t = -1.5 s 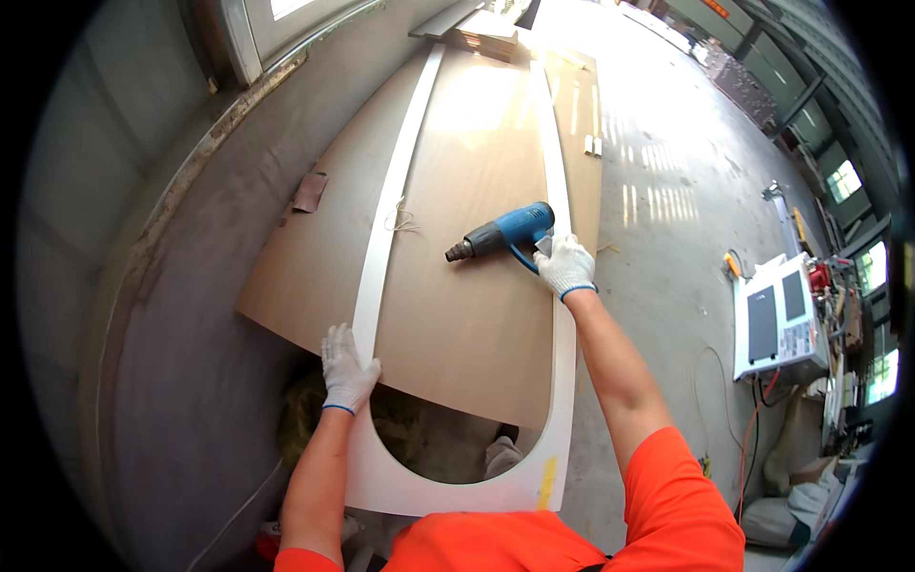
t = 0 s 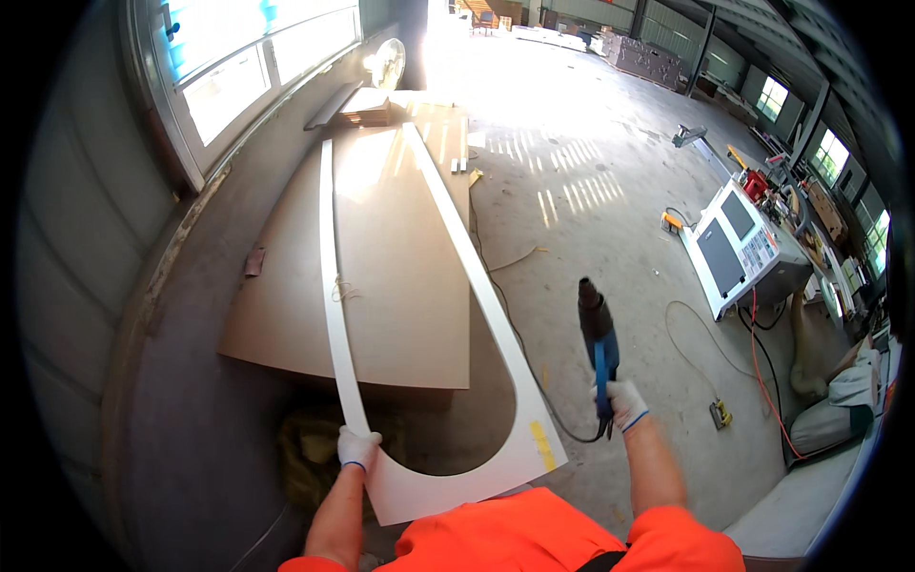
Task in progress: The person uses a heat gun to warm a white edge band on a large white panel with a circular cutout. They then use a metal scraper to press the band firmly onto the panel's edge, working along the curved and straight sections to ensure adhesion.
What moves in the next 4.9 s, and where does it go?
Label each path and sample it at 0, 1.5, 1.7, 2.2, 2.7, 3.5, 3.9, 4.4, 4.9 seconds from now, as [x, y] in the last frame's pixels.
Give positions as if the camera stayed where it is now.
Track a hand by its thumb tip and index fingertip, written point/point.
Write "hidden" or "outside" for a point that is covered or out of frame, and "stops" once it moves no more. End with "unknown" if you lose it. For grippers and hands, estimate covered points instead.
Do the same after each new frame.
blue heat gun: [599, 336] [747, 256] [731, 231] [682, 139] [566, 86] [455, 104] [459, 84] [515, 40] [493, 130]
white U-shaped panel: [345, 375] [540, 300] [551, 288] [602, 263] [569, 214] [501, 194] [499, 234] [493, 233] [479, 206]
curled white edge band trimming: [345, 290] [477, 259] [487, 254] [566, 234] [539, 198] [473, 198] [469, 210] [466, 216] [455, 217]
left hand: [376, 437]/[355, 431] [466, 255]/[474, 263] [482, 251]/[487, 252] [575, 242]/[568, 239] [555, 207]/[549, 206] [480, 229]/[471, 236] [469, 262]/[459, 269] [465, 261]/[460, 270] [466, 232]/[475, 237]
right hand: [594, 389]/[595, 385] [731, 276]/[729, 275] [718, 251]/[713, 249] [684, 159]/[684, 160] [575, 100]/[575, 101] [465, 116]/[464, 116] [459, 95]/[459, 97] [518, 54]/[518, 54] [514, 140]/[511, 142]

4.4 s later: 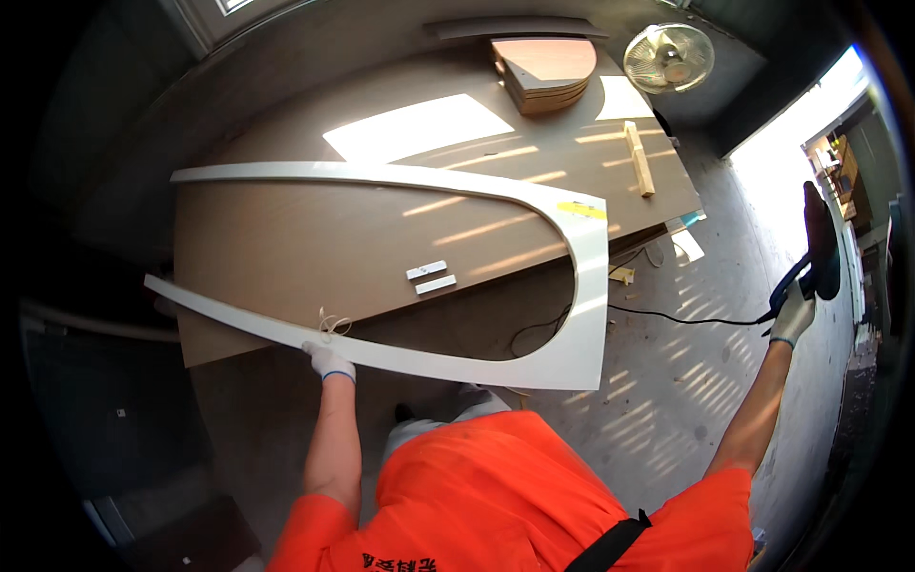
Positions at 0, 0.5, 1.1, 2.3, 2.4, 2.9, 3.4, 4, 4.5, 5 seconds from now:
blue heat gun: [818, 257] [528, 317] [467, 293] [390, 238] [381, 238] [379, 239] [357, 241] [350, 244] stops
white U-shaped panel: [389, 359] [403, 331] [382, 336] [380, 350] [381, 349] [380, 347] [375, 344] [375, 344] [371, 343] [366, 344]
metal scraper: hidden hidden hidden [417, 223] [406, 222] [403, 221] [379, 221] stops
curled white edge band trimming: [335, 325] [367, 304] [368, 321] [337, 358] [340, 358] [347, 355] stops
left hand: [303, 338]/[321, 331] [345, 326]/[366, 338] [361, 310]/[366, 296] [348, 355]/[350, 348] [350, 355]/[351, 348] [355, 351]/[357, 348] stops
right hand: [792, 279]/[794, 278] [512, 368]/[517, 360] [456, 346]/[461, 343] [417, 229]/[418, 216] [404, 235]/[411, 220] [396, 234]/[409, 216] [375, 234]/[385, 217] [373, 236]/[376, 220] [373, 225]/[378, 218] [373, 225]/[376, 216]

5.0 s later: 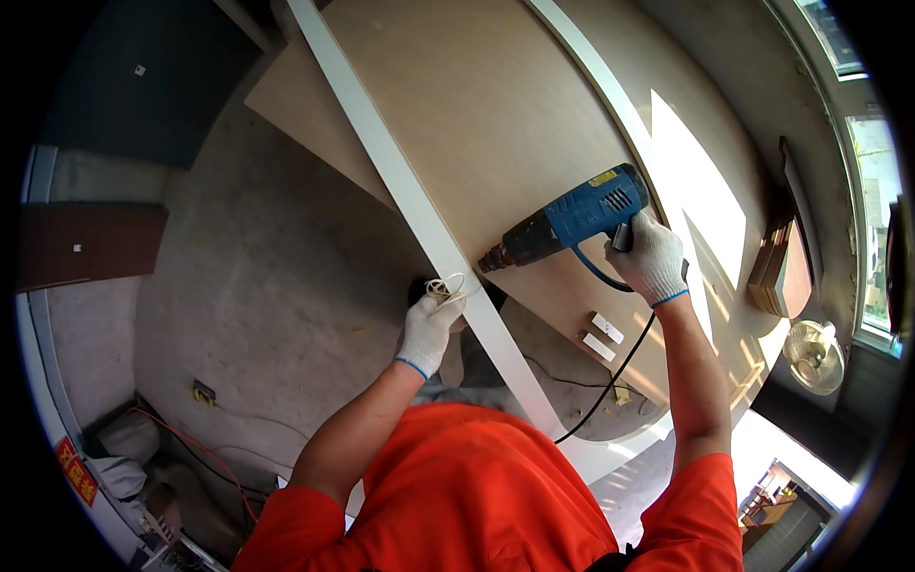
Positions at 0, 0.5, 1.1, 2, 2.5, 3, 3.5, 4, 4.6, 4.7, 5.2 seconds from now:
blue heat gun: [575, 214] [581, 218] [580, 220] [581, 230] [579, 220] [584, 237] [586, 234] [634, 255] [601, 257] [589, 238] [584, 248]
metal scraper: [620, 236] [626, 239] [624, 242] [628, 243] [624, 243] [627, 252] [623, 256] [664, 287] [637, 285] [626, 269] [624, 271]
curled white edge band trimming: [445, 287] [444, 286] [442, 286] [438, 285] [428, 295] [438, 282] hidden hidden [430, 283] stops
left hand: [459, 298]/[464, 295] [457, 299]/[462, 295] [457, 298]/[460, 296] [451, 299]/[455, 296] [425, 325]/[427, 300] [436, 301]/[439, 267] [440, 313]/[469, 259] [451, 305]/[480, 288] [432, 307]/[436, 270] [432, 310]/[419, 269] [441, 303]/[437, 286]
right hand: [621, 238]/[630, 235] [626, 235]/[638, 238] [624, 241]/[635, 242] [630, 244]/[640, 243] [628, 244]/[637, 246] [633, 250]/[641, 253] [629, 253]/[638, 258] [659, 291]/[665, 295] [640, 281]/[645, 288] [628, 268]/[636, 274] [626, 272]/[636, 271]

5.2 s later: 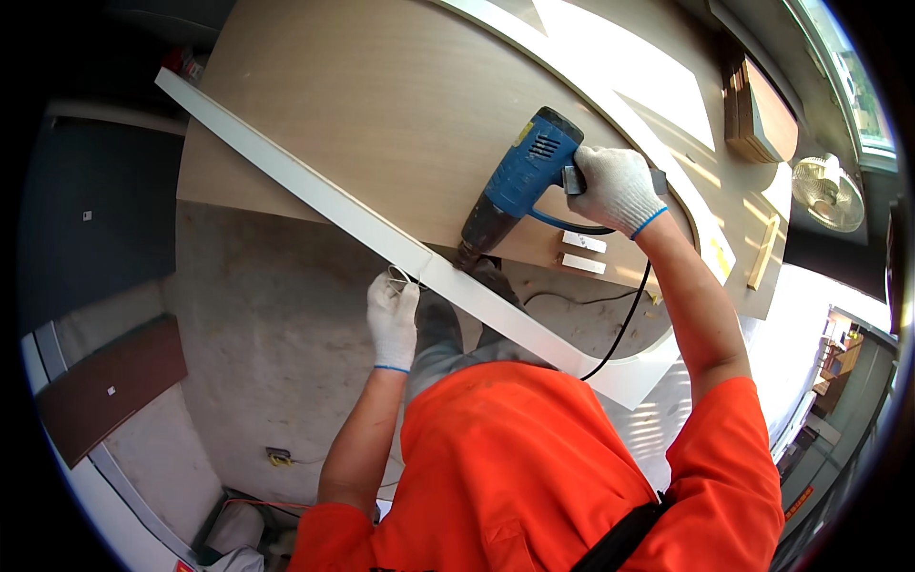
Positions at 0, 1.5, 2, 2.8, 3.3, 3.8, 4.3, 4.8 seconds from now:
blue heat gun: [522, 174] [493, 150] [504, 156] [534, 180] [534, 178] [531, 171] [529, 153] [497, 74]
metal scraper: [573, 180] [550, 155] [558, 161] [587, 180] [587, 180] [586, 175] [583, 163] [535, 117]
curled white edge band trimming: [399, 276] [428, 293] [429, 294] [429, 296] [426, 295] [403, 284] [388, 274] [388, 274]
left hand: [413, 286]/[405, 271] [442, 303]/[456, 297] [445, 303]/[457, 297] [441, 300]/[453, 294] [431, 302]/[441, 292] [401, 290]/[412, 280] [396, 286]/[412, 275] [439, 286]/[450, 278]
right hand: [575, 180]/[587, 175] [552, 153]/[565, 152] [561, 160]/[572, 156] [591, 183]/[600, 175] [589, 179]/[600, 177] [584, 177]/[596, 169] [571, 174]/[592, 174] [531, 127]/[548, 112]

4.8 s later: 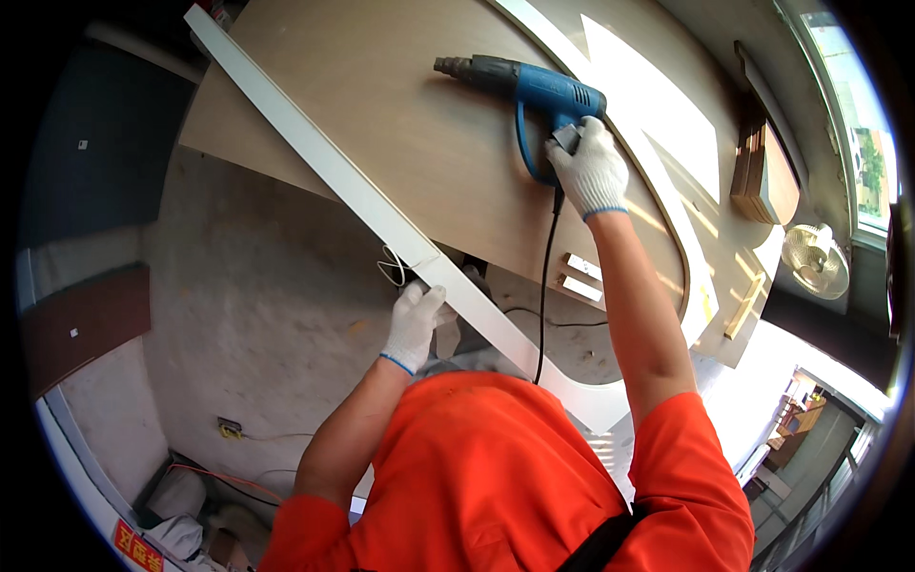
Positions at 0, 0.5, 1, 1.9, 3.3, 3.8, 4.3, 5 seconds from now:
metal scraper: [566, 139] [457, 256] [456, 252] [462, 258] [498, 299] [475, 292] [455, 271] [460, 274]
left hand: [436, 286]/[447, 279] [435, 272]/[450, 280] [436, 267]/[454, 276] [437, 265]/[451, 274] [386, 253]/[459, 256] [387, 255]/[452, 250] [386, 253]/[446, 232] [385, 253]/[442, 233]
right hand: [562, 148]/[580, 137] [466, 278]/[480, 272] [467, 284]/[481, 277] [466, 288]/[484, 282] [499, 324]/[510, 286] [476, 315]/[483, 278] [455, 294]/[466, 257] [466, 288]/[467, 258]

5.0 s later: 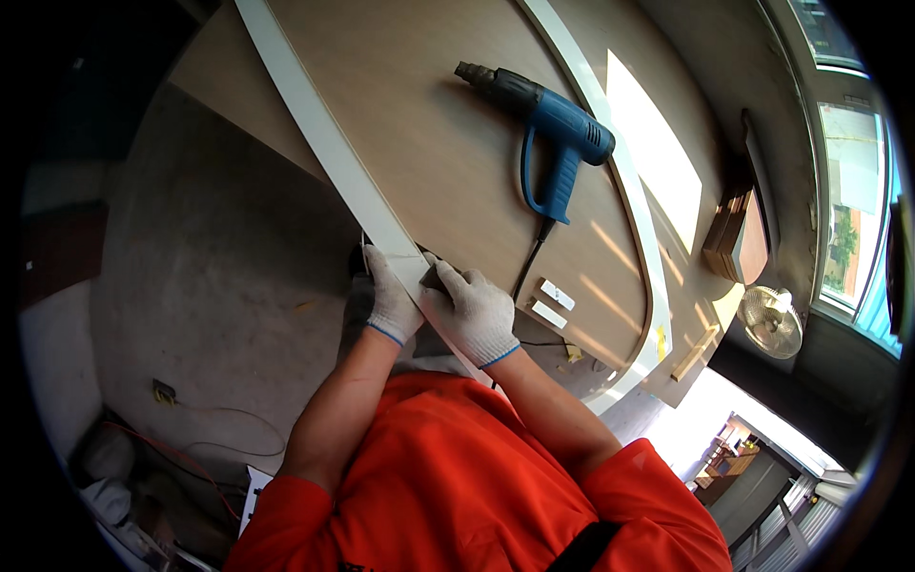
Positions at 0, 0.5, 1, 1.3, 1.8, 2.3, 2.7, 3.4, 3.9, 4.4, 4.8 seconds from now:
metal scraper: [433, 279] [462, 321] [460, 313] [449, 303] [432, 284] [427, 269] [420, 255] [405, 221] [447, 303] [446, 328] [444, 329]
left hand: [358, 243]/[419, 232] [351, 250]/[423, 261] [363, 251]/[419, 249] [357, 248]/[418, 251] [346, 247]/[412, 242] [349, 247]/[416, 237] [353, 247]/[417, 228] [357, 250]/[416, 233] [347, 242]/[416, 252] stops
right hand: [436, 294]/[442, 264] [448, 339]/[466, 309] [452, 331]/[472, 298] [447, 321]/[460, 291] [434, 304]/[435, 262] [436, 285]/[431, 254] [429, 271]/[424, 240] [416, 233]/[412, 203] [436, 327]/[454, 287] [442, 346]/[457, 314] [441, 343]/[457, 316]

